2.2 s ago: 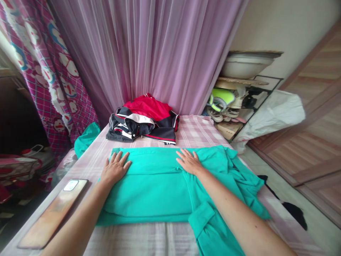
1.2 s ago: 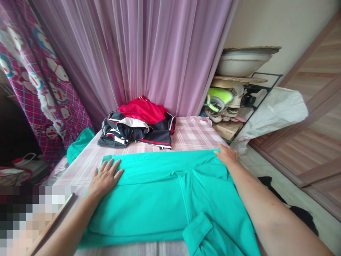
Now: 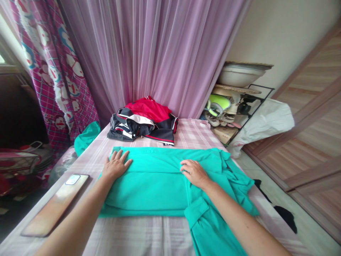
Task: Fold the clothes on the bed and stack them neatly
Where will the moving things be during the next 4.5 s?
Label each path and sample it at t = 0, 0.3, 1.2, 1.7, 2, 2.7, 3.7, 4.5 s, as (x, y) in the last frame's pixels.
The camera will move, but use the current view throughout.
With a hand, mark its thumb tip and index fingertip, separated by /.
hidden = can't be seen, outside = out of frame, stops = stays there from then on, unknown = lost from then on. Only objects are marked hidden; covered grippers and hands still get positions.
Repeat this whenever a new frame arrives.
teal green jacket: (175, 183) (175, 183) (172, 183) (172, 183) (172, 183) (172, 183) (168, 180) (172, 182)
left hand: (131, 160)/(128, 151) (131, 160)/(127, 151) (163, 162)/(158, 152) (134, 159)/(127, 150) (134, 158)/(128, 150) (188, 192)/(185, 192) (114, 152)/(111, 157) (149, 167)/(144, 156)
right hand: (183, 172)/(179, 173) (178, 162)/(178, 165) (168, 166)/(168, 156) (168, 164)/(167, 155) (200, 155)/(203, 150) (208, 164)/(206, 158) unknown

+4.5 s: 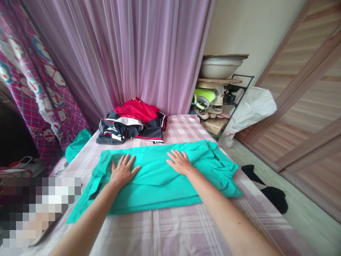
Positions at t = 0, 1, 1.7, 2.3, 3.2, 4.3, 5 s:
left hand: (139, 166)/(134, 156) (141, 167)/(136, 157) (123, 165)/(114, 157) (124, 165)/(117, 156) (123, 165)/(117, 156) (124, 165)/(118, 156) (107, 159)/(107, 157)
right hand: (167, 162)/(167, 154) (175, 150)/(176, 144) (169, 163)/(169, 156) (153, 174)/(151, 165) (190, 148)/(190, 144) (164, 167)/(162, 158) (159, 179)/(158, 167)

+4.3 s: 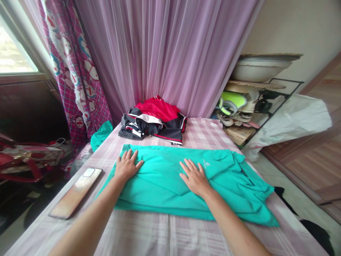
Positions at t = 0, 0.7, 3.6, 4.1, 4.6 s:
teal green jacket: (181, 181) (182, 183) (202, 183) (180, 168) (175, 172)
left hand: (142, 161)/(136, 151) (128, 153)/(127, 150) (170, 146)/(168, 143) unknown
right hand: (182, 171)/(180, 161) (176, 182)/(175, 170) unknown

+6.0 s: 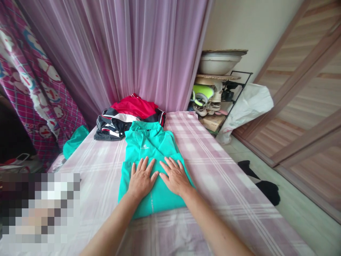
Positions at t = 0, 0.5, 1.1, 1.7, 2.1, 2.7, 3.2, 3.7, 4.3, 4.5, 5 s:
teal green jacket: (153, 166) (153, 166) (153, 166) (153, 166) (153, 166) (153, 166) (153, 166) (153, 166) (152, 166) (151, 165) (149, 182)
left hand: (157, 173)/(155, 161) (150, 171)/(148, 160) (142, 166)/(140, 162) (150, 163)/(152, 156) (157, 170)/(157, 159) (159, 177)/(159, 165) (148, 174)/(148, 161) (131, 186)/(130, 186) (119, 203)/(130, 189) (117, 189)/(124, 184) (116, 155)/(114, 164)
right hand: (160, 175)/(159, 163) (172, 171)/(170, 160) (175, 159)/(173, 152) (173, 156)/(174, 155) (168, 155)/(165, 147) (163, 171)/(162, 159) (173, 174)/(171, 164) (188, 201)/(180, 176) (191, 187)/(182, 179) (188, 175)/(187, 167) (171, 148)/(176, 140)

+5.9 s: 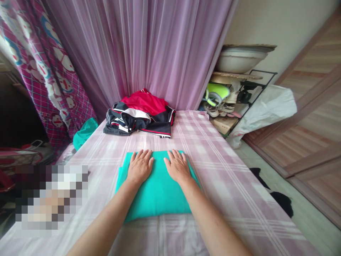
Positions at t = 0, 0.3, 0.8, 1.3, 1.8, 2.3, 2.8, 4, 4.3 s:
left hand: (153, 158)/(152, 151) (144, 160)/(142, 151) (125, 168)/(121, 159) (129, 166)/(127, 161) (149, 166)/(148, 156) (142, 176)/(140, 164) (151, 152)/(149, 145) (131, 165)/(128, 157) (129, 170)/(120, 165)
right hand: (164, 158)/(167, 151) (175, 162)/(177, 154) (188, 168)/(189, 159) (188, 169)/(188, 162) (164, 167)/(163, 156) (176, 174)/(176, 164) (166, 152)/(165, 142) (183, 165)/(182, 158) (188, 167)/(192, 162)

